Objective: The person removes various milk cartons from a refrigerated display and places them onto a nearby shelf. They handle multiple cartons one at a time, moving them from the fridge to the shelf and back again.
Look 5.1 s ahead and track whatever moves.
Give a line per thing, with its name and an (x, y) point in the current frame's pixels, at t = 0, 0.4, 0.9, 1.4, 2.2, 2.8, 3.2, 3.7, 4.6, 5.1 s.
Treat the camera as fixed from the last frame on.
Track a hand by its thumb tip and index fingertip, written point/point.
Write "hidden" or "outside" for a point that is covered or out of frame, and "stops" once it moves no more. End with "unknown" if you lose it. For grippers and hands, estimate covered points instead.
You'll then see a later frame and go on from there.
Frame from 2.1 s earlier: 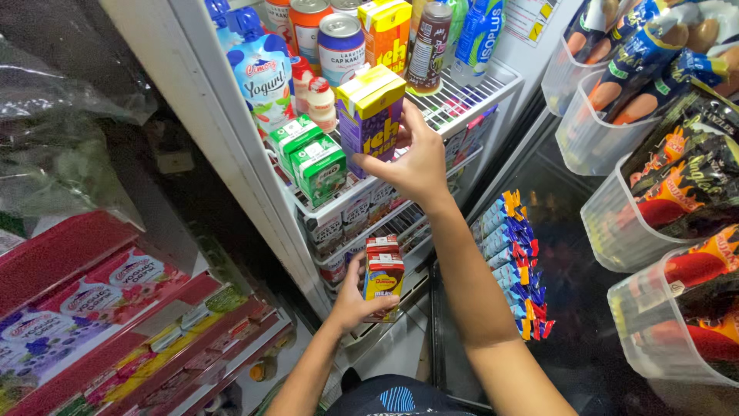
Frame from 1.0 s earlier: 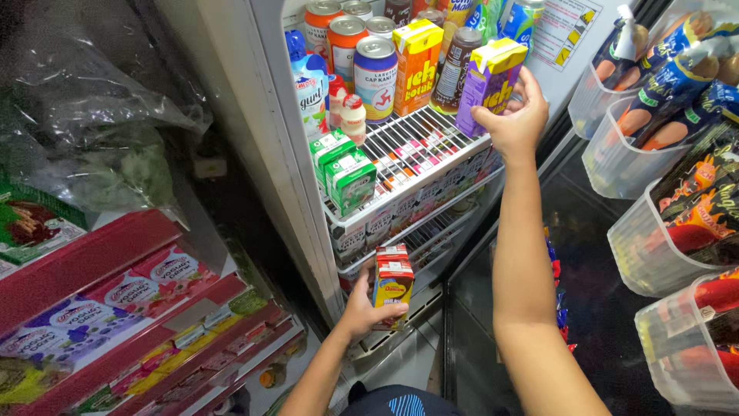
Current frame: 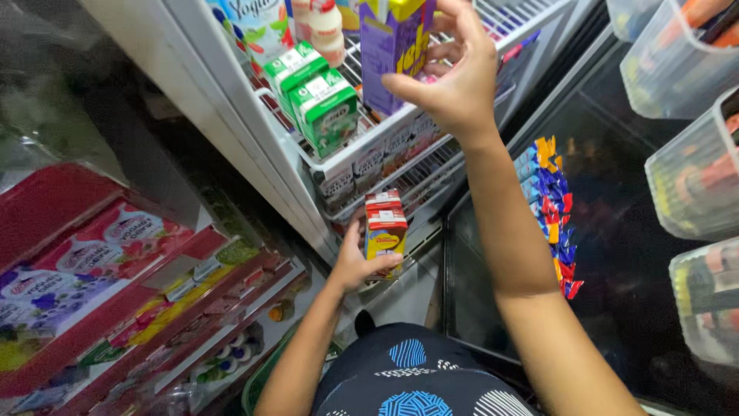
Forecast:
purple and yellow tea carton: (395, 49) (544, 94) (453, 160) (438, 152) (434, 153) (429, 158) (425, 157) (437, 145) (427, 146) (427, 146)
pair of red and yellow Dancow milk cartons: (385, 232) (376, 241) (380, 250) (376, 252) (375, 252) (374, 253) (377, 251) (377, 250) (388, 240) (388, 222)
left hand: (397, 260)/(376, 208) (390, 265)/(370, 217) (394, 272)/(369, 227) (390, 275)/(365, 231) (389, 275)/(363, 229) (389, 275)/(364, 231) (391, 275)/(368, 229) (391, 275)/(367, 227) (402, 264)/(379, 216) (405, 252)/(378, 198)
right hand: (386, 76)/outside (509, 125)/(579, 85) (434, 178)/(468, 158) (418, 169)/(447, 143) (414, 160)/(435, 133) (419, 155)/(431, 132) (421, 166)/(416, 143) (404, 169)/(407, 167) (446, 179)/(455, 156) (444, 46)/(465, 1)

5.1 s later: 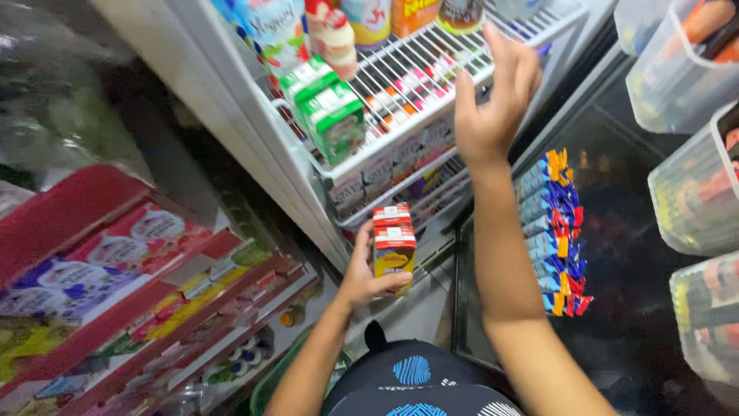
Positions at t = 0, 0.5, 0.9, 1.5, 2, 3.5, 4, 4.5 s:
orange and yellow tea carton: (413, 14) (426, 3) (528, 46) (457, 196) (435, 190) (417, 180) (421, 176) (417, 186)
pair of red and yellow Dancow milk cartons: (393, 246) (378, 249) (379, 251) (390, 260) (381, 268) stops
left hand: (407, 279)/(384, 220) (391, 277)/(371, 222) (391, 275)/(374, 224) (402, 289)/(378, 235) (395, 293)/(372, 242) (395, 291)/(374, 240) (401, 290)/(378, 238) (400, 293)/(376, 245)
right hand: (461, 77)/(486, 36) outside (545, 61)/(643, 35) (470, 199)/(502, 179) (439, 198)/(463, 175) (404, 187)/(417, 172) (405, 189)/(412, 178) (469, 247)/(456, 261)

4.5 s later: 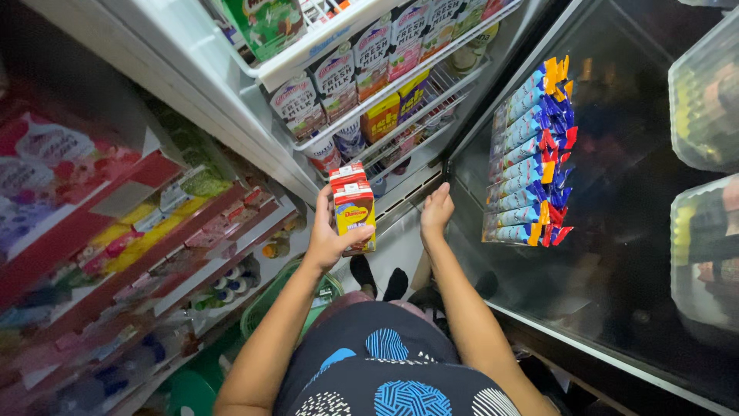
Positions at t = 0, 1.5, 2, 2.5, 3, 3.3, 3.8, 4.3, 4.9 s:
pair of red and yellow Dancow milk cartons: (352, 206) (268, 362) (263, 360) (288, 355) (346, 298) (372, 254) (395, 230) (401, 175) hidden
left hand: (369, 230)/(342, 183) (294, 381)/(240, 347) (301, 376)/(274, 338) (322, 365)/(284, 329) (362, 315)/(326, 282) (380, 268)/(352, 241) (396, 239)/(377, 215) (392, 236)/(374, 211) (387, 235)/(379, 217)
right hand: (448, 183)/(436, 200) (293, 391)/(293, 320) (213, 393)/(219, 332) (256, 349)/(265, 292) (376, 254)/(376, 233) (376, 270)/(393, 237) (387, 237)/(406, 218) (396, 180)/(413, 165) (381, 157)/(392, 141)

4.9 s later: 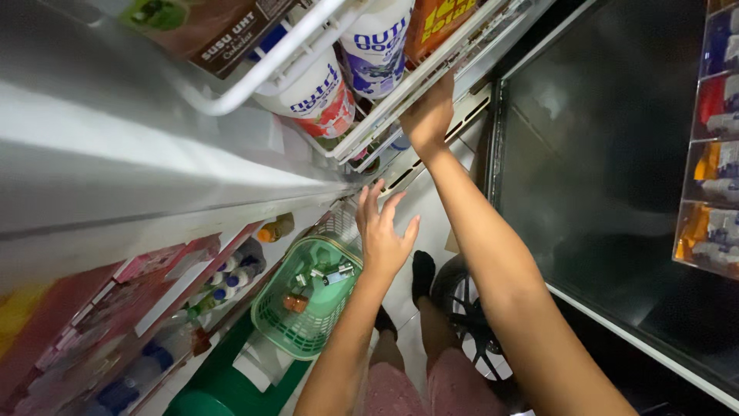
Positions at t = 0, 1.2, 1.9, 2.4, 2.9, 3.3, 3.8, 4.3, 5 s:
left hand: (417, 220)/(403, 194) (392, 149)/(382, 118) (405, 114)/(397, 95) (402, 98)/(396, 92) (393, 109)/(383, 97) (392, 116)/(391, 85) (370, 301)/(343, 263) outside outside
right hand: (398, 94)/(416, 63) (395, 123)/(401, 84) (411, 150)/(420, 132) (414, 156)/(422, 139) (419, 166)/(426, 148) (423, 183)/(434, 166) (440, 242)/(447, 228) (302, 324)/(295, 310) outside

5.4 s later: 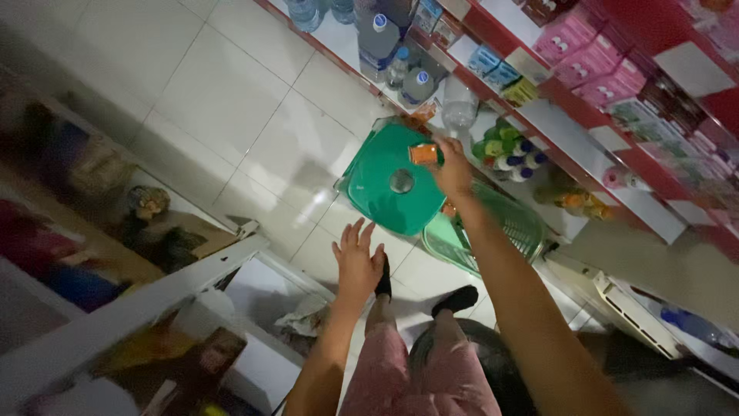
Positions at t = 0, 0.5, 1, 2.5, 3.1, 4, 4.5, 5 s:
orange Ultra Milk carton: (424, 154) (411, 200) (399, 200) (467, 186) (710, 353) outside outside outside
orange Ultra Milk carton: (423, 113) (423, 113) (418, 146) (532, 207) outside outside outside hidden
left hand: (381, 248)/(371, 224) (433, 217)/(400, 190) (415, 200)/(394, 189) (475, 189)/(461, 181) (691, 328)/(704, 327) outside outside outside
right hand: (428, 164)/(435, 135) (416, 211)/(425, 191) (434, 164)/(423, 149) (553, 204)/(570, 194) outside outside outside outside

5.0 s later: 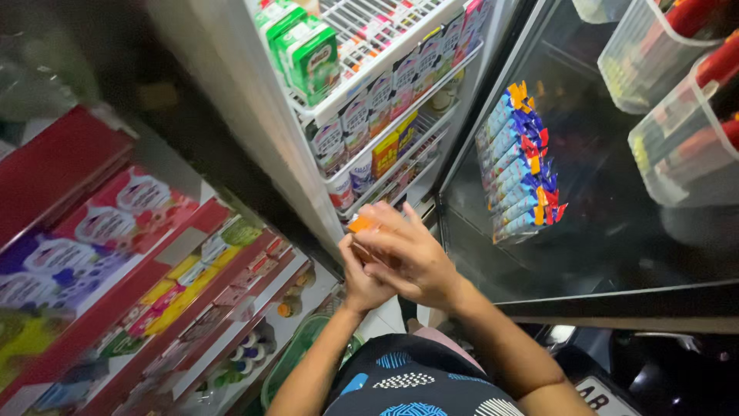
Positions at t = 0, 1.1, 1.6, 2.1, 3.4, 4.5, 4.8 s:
orange Ultra Milk carton: (363, 230) outside outside outside outside outside outside
orange Ultra Milk carton: hidden (448, 13) outside outside outside outside outside
pair of green Milo cartons: (300, 52) (300, 52) (300, 52) (300, 52) (328, 53) (378, 161) (378, 164)
left hand: (408, 268)/(363, 231) (421, 155)/(380, 120) (399, 153)/(376, 130) (401, 153)/(378, 131) (382, 164)/(354, 140) (406, 180)/(349, 138) (406, 184)/(352, 142)
right hand: (373, 271)/(363, 236) (437, 22)/outside outside outside (338, 77)/(284, 11) (395, 8)/outside (384, 16)/outside

